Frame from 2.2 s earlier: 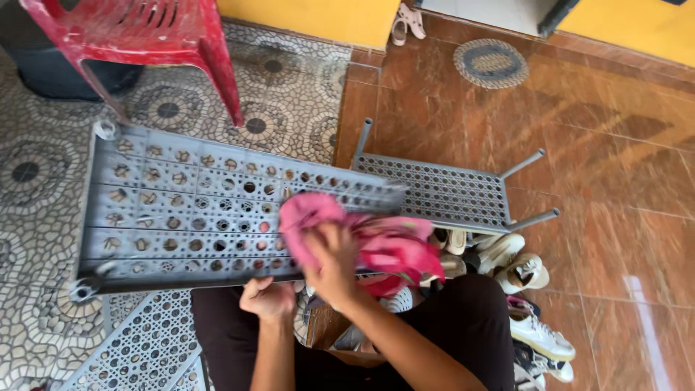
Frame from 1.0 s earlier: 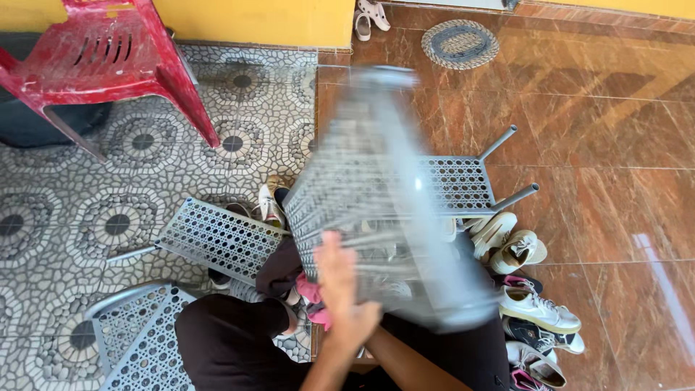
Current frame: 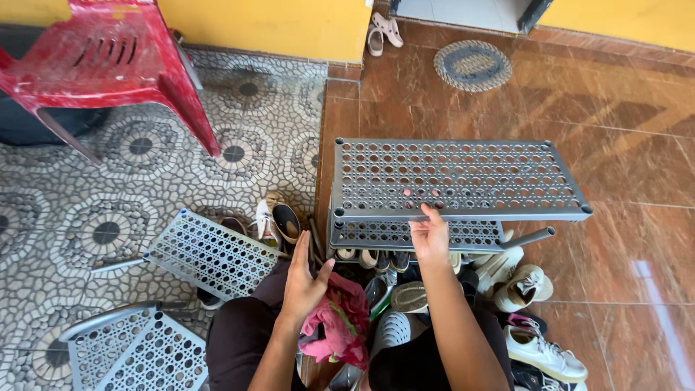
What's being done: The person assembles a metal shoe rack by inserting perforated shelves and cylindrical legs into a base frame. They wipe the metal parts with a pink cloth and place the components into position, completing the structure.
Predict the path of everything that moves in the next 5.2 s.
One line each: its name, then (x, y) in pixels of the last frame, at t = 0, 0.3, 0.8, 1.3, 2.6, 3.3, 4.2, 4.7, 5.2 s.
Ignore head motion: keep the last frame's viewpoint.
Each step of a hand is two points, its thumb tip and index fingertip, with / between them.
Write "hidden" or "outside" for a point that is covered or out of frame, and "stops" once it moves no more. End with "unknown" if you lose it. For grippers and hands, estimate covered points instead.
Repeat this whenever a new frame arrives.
gray perforated shelf: (454, 178) (448, 180) (448, 179) (445, 184) (445, 184) (446, 183) (447, 187) (428, 194) (428, 190)
left hand: (331, 261)/(306, 232) (332, 260)/(307, 231) (338, 264)/(315, 235) (339, 265)/(317, 235) (340, 268)/(318, 238) (336, 235)/(320, 222) (332, 205)/(322, 200) (335, 206)/(328, 191) (334, 206)/(329, 191)
right hand: (425, 207)/(434, 193) (424, 207)/(431, 197) (423, 205)/(431, 195) (420, 210)/(431, 203) (417, 211)/(426, 203) (418, 211)/(426, 203) (416, 215)/(422, 211) (514, 228)/(512, 236) (557, 229)/(547, 226)

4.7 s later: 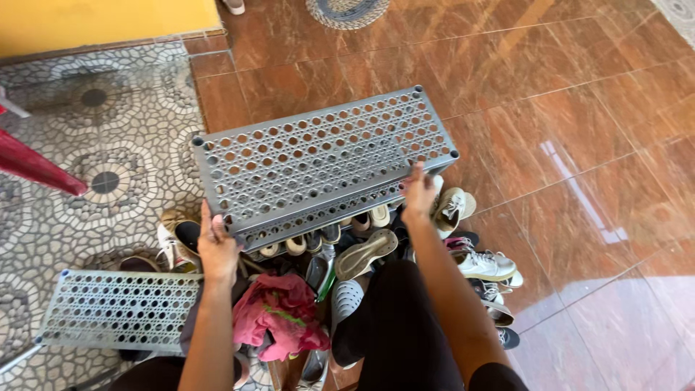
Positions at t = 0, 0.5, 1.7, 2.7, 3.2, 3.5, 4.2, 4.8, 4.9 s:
left hand: (220, 216)/(207, 200) (216, 217)/(206, 200) (219, 216)/(207, 199) (219, 212)/(207, 196) (202, 199)/(195, 185) (199, 200)/(191, 186) (202, 201)/(194, 187) (199, 200)/(194, 182) (201, 206)/(194, 189)
right hand: (419, 167)/(421, 173) (457, 154)/(449, 153) (463, 153)/(454, 153) (457, 159)/(448, 153) (457, 171)/(453, 169) (440, 107)/(440, 105) (432, 108)/(429, 109) (442, 149)/(446, 142) (439, 143)/(446, 136)

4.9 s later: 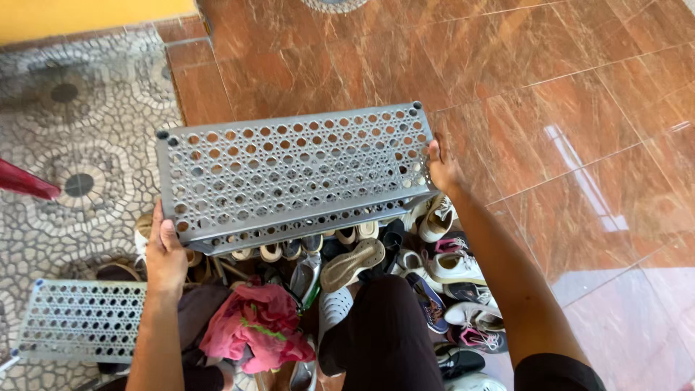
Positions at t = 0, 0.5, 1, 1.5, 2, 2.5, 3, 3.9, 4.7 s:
gray perforated shelf: (295, 173) (321, 167) (322, 166) (326, 162) (328, 167) (326, 170) (327, 178) (300, 194) (296, 191)
left hand: (169, 223)/(162, 204) (126, 146)/(52, 123) (197, 177)/(163, 157) (71, 91)/outside (211, 179)/(174, 152) outside (189, 94)/(153, 80) (195, 104)/(191, 112) (195, 104)/(191, 108)
right hand: (432, 144)/(440, 134) (439, 144)/(443, 137) (437, 141)/(443, 133) (438, 140)/(444, 132) (441, 142)/(449, 134) (441, 142)/(445, 133) (441, 148)/(444, 141) (415, 62)/(439, 53) (437, 136)/(431, 142)

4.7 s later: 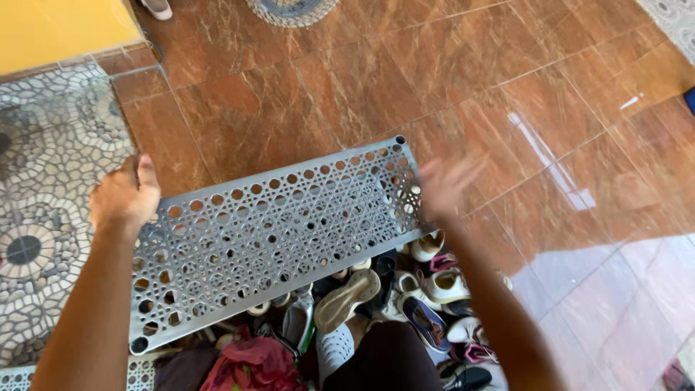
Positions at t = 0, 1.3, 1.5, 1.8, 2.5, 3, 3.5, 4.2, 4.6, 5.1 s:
gray perforated shelf: (277, 241) (299, 221) (305, 213) (297, 216) (295, 222) (300, 231) (294, 235) (294, 232) (294, 226) (292, 219)
left hand: (147, 161)/(144, 163) (176, 236)/(133, 208) (95, 265)/(13, 242) (181, 260)/(128, 237) (99, 162)/(61, 174) (112, 169)/(128, 196) (113, 177)/(116, 200) (175, 222)/(135, 199) (178, 263)/(130, 251) (177, 263)/(131, 249)
right hand: (420, 161)/(414, 166) (409, 159)/(422, 141) (411, 161)/(423, 144) (406, 158)/(419, 139) (408, 162)/(419, 143) (410, 148)/(417, 131) (394, 95)/(413, 91) (414, 172)/(426, 156) (415, 173)/(430, 153) (414, 171)/(428, 151)

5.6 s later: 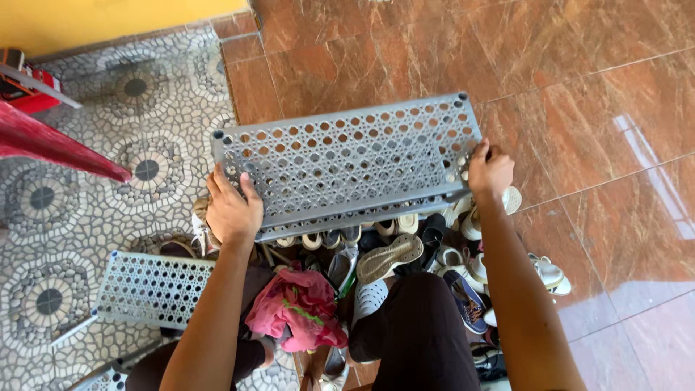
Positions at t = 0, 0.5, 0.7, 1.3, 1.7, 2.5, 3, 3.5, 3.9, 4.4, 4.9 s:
gray perforated shelf: (353, 163) (346, 146) (348, 144) (354, 138) (353, 138) (351, 140) (350, 146) (330, 146) (331, 147) (351, 150) (351, 150)
gray shoe rack base with legs: (350, 209) (348, 197) (349, 196) (346, 191) (346, 191) (347, 199) stops
left hand: (245, 175)/(215, 162) (236, 166)/(210, 157) (237, 165)/(209, 161) (241, 163)/(214, 158) (241, 163)/(213, 158) (239, 167)/(213, 154) (238, 170)/(213, 158) (231, 173)/(209, 162) (228, 176)/(209, 164) (284, 240)/(283, 230) (318, 308)/(314, 293)
right hand: (484, 138)/(483, 153) (476, 114)/(476, 128) (477, 113)/(478, 125) (476, 109)/(477, 119) (474, 115)/(473, 126) (488, 139)/(490, 138) (433, 191)/(431, 186) (436, 196)/(431, 194) (418, 203)/(413, 202) (439, 272)/(434, 266) (448, 309)/(440, 307)

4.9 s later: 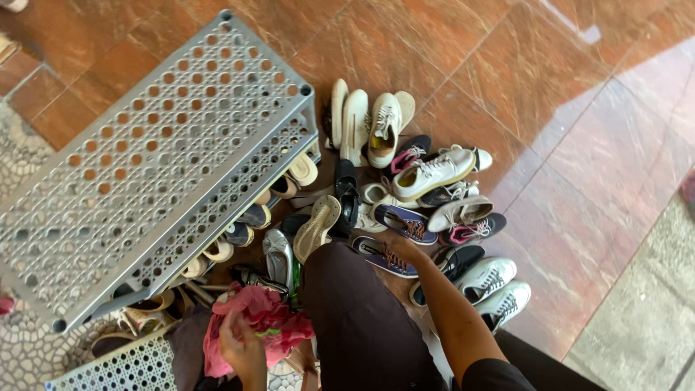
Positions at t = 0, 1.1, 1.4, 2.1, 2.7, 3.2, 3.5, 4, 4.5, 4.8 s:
pink cloth: (261, 328) (261, 328) (252, 331) (249, 332) (255, 315) (251, 312) (241, 300) (254, 292) (287, 220) (290, 246)
dark purple-brown cloth: (190, 343) (190, 343) (190, 343) (190, 343) (191, 352) (207, 331) (219, 308) (226, 297) (261, 273) (261, 273)
left hand: (245, 319)/(234, 309) (266, 327)/(254, 321) (290, 323)/(242, 325) (228, 352)/(221, 351) (237, 349)/(215, 354) (241, 331)/(235, 335) (223, 317)/(225, 310) (231, 325)/(235, 305) (254, 309)/(256, 309) (239, 302)/(227, 309)
right hand: (383, 245)/(378, 247) (378, 229)/(385, 218) (369, 242)/(369, 243) (352, 203)/(350, 194) (269, 283)/(260, 266) (270, 283)/(264, 266) (251, 327)/(217, 287) (262, 300)/(233, 276) (285, 223)/(265, 209) (288, 243)/(278, 230)

